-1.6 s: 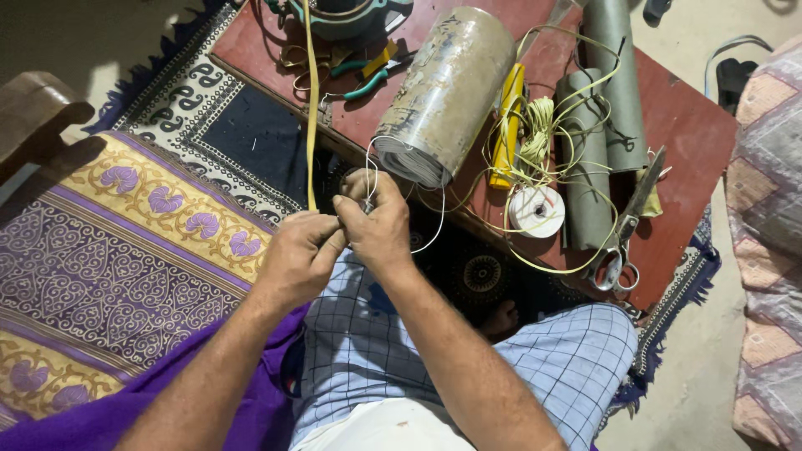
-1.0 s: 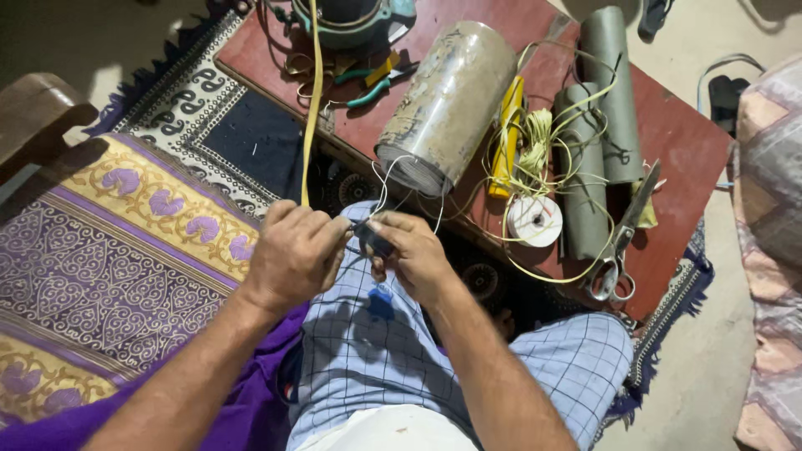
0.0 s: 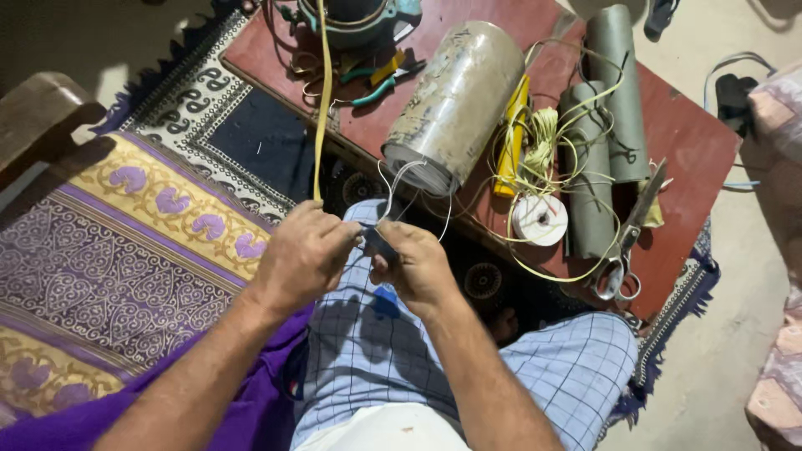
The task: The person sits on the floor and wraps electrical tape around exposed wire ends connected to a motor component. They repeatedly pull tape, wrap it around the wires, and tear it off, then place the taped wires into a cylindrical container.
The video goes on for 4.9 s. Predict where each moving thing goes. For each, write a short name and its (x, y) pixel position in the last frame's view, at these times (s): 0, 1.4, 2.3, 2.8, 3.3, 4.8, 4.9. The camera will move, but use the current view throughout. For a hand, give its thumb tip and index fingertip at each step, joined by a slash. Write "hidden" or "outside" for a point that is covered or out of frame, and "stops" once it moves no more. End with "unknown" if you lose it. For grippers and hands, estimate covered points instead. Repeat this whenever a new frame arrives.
black electrical tape roll: (380, 244) hidden (353, 225) (367, 237) (382, 249) (380, 228) (384, 229)
yellow cable with colored wire ends: (325, 106) (332, 111) (327, 109) (331, 109) (330, 104) (315, 86) (312, 88)
left hand: (351, 241)/(356, 228) (367, 255)/(365, 242) (357, 234)/(358, 239) (365, 250)/(360, 251) (363, 242)/(361, 240) (357, 226)/(356, 220) (357, 229)/(353, 221)
right hand: (390, 220)/(375, 233) (363, 208)/(356, 211) (379, 239)/(375, 216) (355, 204)/(375, 202) (379, 230)/(358, 225) (383, 210)/(367, 205) (382, 205)/(364, 203)

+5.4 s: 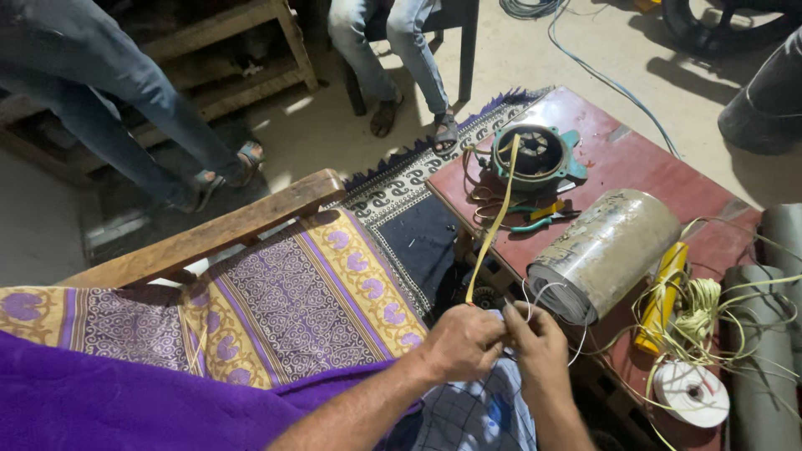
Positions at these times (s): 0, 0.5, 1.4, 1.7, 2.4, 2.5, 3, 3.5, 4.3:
black electrical tape roll: (520, 342) (520, 341) (496, 311) (497, 311) (500, 309) (504, 310) (498, 315) (491, 311) (507, 303)
left hand: (502, 343)/(497, 340) (507, 330)/(502, 326) (492, 329)/(488, 332) (508, 338)/(502, 338) (504, 335)/(500, 335) (505, 336)/(497, 337) (496, 331)/(492, 333) (495, 332)/(489, 338) (497, 324)/(498, 313)
right hand: (514, 309)/(510, 304) (527, 322)/(512, 317) (517, 316)/(519, 308) (497, 304)/(497, 303) (506, 319)/(514, 323) (512, 304)/(517, 312) (529, 306)/(525, 310) (512, 310)/(507, 311) (518, 330)/(518, 308)

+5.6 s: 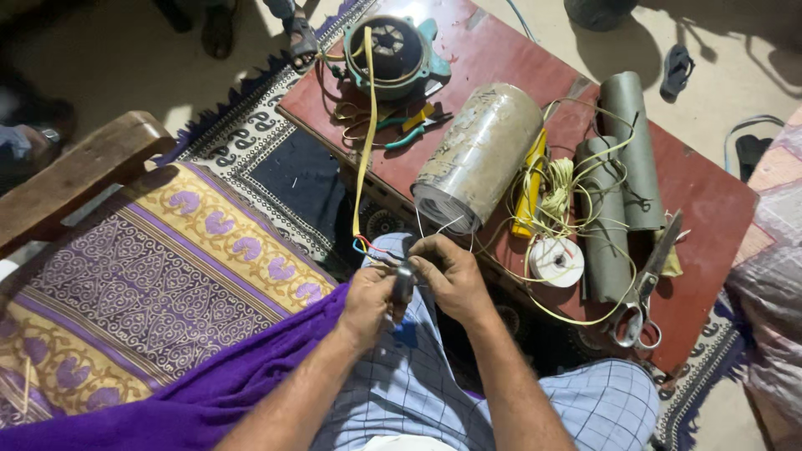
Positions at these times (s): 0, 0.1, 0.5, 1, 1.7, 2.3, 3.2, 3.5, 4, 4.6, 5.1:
black electrical tape roll: (403, 282) (392, 273) (405, 246) (389, 265) (400, 244) (375, 282) (390, 296) (381, 280) (383, 275) (365, 291) (394, 242)
left hand: (401, 271)/(409, 284) (395, 266)/(402, 286) (401, 238)/(414, 261) (396, 256)/(409, 243) (377, 245)/(397, 241) (384, 283)/(392, 291) (386, 290)/(394, 287) (381, 272)/(387, 294) (379, 285)/(407, 251) (369, 283)/(375, 299) (364, 255)/(382, 223)
right hand: (413, 261)/(413, 254) (412, 260)/(411, 255) (412, 265)/(415, 254) (406, 254)/(408, 253) (403, 262)/(407, 261) (400, 279)/(396, 269) (403, 286)/(399, 276) (399, 294)/(400, 279) (395, 260)/(409, 272) (404, 294)/(388, 275) (393, 250)/(403, 269)

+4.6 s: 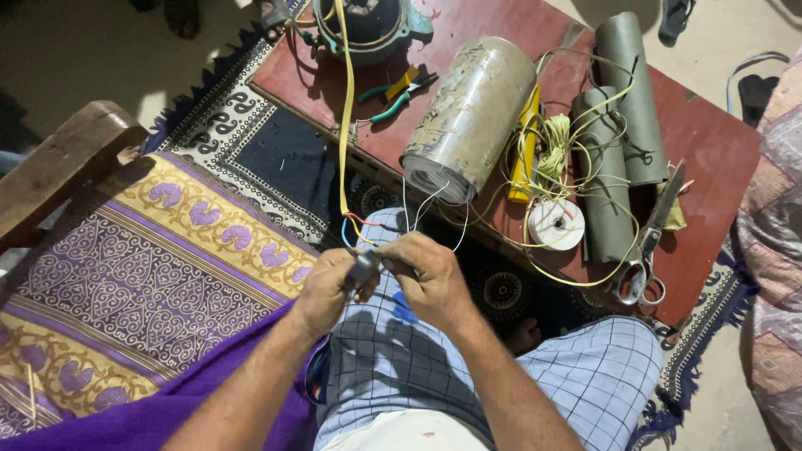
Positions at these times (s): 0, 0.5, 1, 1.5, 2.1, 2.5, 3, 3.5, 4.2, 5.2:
black electrical tape roll: (362, 269) (386, 217) (366, 270) (377, 227) (363, 283) (376, 255) (377, 270) (347, 277) (381, 273) (369, 274)
yellow cable with colored wire ends: (346, 113) (340, 97) (343, 105) (343, 102) (345, 125) (351, 128) (346, 120) (347, 128) (357, 133) (343, 136)
left hand: (365, 261)/(373, 277) (357, 233)/(373, 199) (368, 265)/(371, 272) (337, 240)/(373, 211) (358, 275)/(367, 272) (367, 248)/(385, 260) (370, 258)/(394, 238) (350, 268)/(356, 285) (373, 256)/(391, 244) (364, 272)/(370, 255)
right hand: (402, 270)/(383, 252) (387, 225)/(399, 244) (388, 260)/(379, 247) (373, 245)/(389, 252) (376, 270)/(369, 258) (384, 269)/(387, 260) (384, 250)/(392, 263) (392, 287)/(375, 269) (401, 257)/(410, 270) (405, 288)/(406, 276)

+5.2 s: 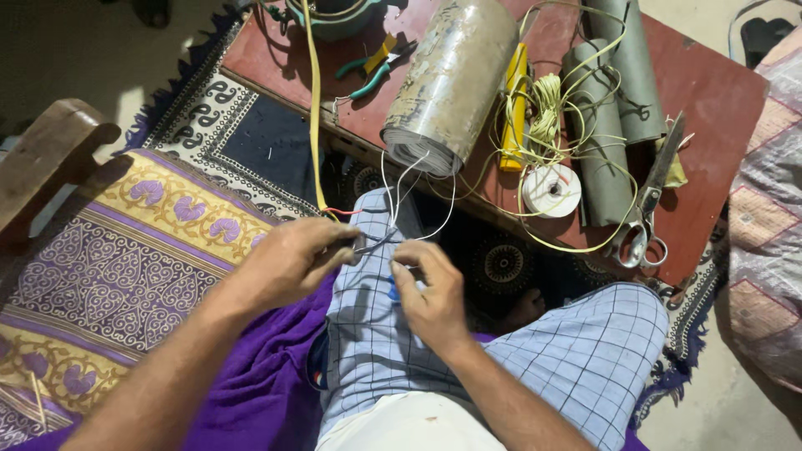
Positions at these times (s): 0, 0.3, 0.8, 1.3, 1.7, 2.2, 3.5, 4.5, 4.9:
black electrical tape roll: (357, 255) (353, 256) (336, 278) (393, 286) (440, 292) (451, 296) (386, 253) (439, 244) (519, 202)
yellow cable with colored wire ends: (315, 110) (314, 115) (314, 119) (309, 118) (305, 134) (306, 116) (323, 114) (305, 83) (300, 98)
left hand: (350, 252)/(355, 234) (337, 256)/(349, 238) (329, 256)/(345, 230) (327, 243)/(324, 245) (330, 251)/(323, 239) (291, 210)/(296, 211) (331, 234)/(326, 209) (329, 187)/(330, 182) (341, 216)/(329, 209)
right hand: (395, 265)/(396, 254) (352, 269)/(351, 238) (340, 269)/(333, 269) (344, 285)/(330, 291) (433, 279)/(421, 274) (453, 288)/(445, 280) (386, 247)/(388, 234) (438, 235)/(434, 225) (521, 193)/(519, 181)

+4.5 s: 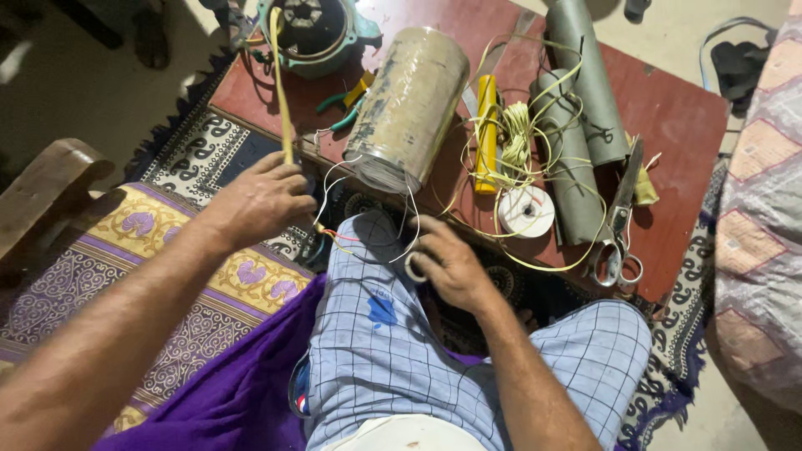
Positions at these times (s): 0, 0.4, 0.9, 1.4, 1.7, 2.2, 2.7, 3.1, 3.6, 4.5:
black electrical tape roll: (419, 266) (496, 224) (491, 220) (508, 194) (517, 179) (534, 153) stops
yellow cable with colored wire ends: (284, 119) (276, 134) (285, 147) (286, 152) (287, 143) (264, 143) (263, 134) (262, 134) (257, 131) (275, 136)
left hand: (309, 214)/(310, 209) (318, 241)/(306, 235) (349, 258)/(340, 255) (335, 280)/(325, 268) (348, 271)/(342, 264) (338, 251)/(312, 254) (328, 252)/(319, 242) (334, 248)/(323, 242) (343, 237)/(328, 234) (355, 222)/(353, 225)
right hand: (416, 257)/(411, 248) (494, 215)/(492, 203) (487, 207)/(484, 198) (538, 133)/(561, 113) (364, 295)/(307, 250) (367, 264)/(373, 252) (370, 246)/(374, 232) (352, 252)/(337, 235) (350, 239)/(357, 235) (376, 225)/(369, 221)

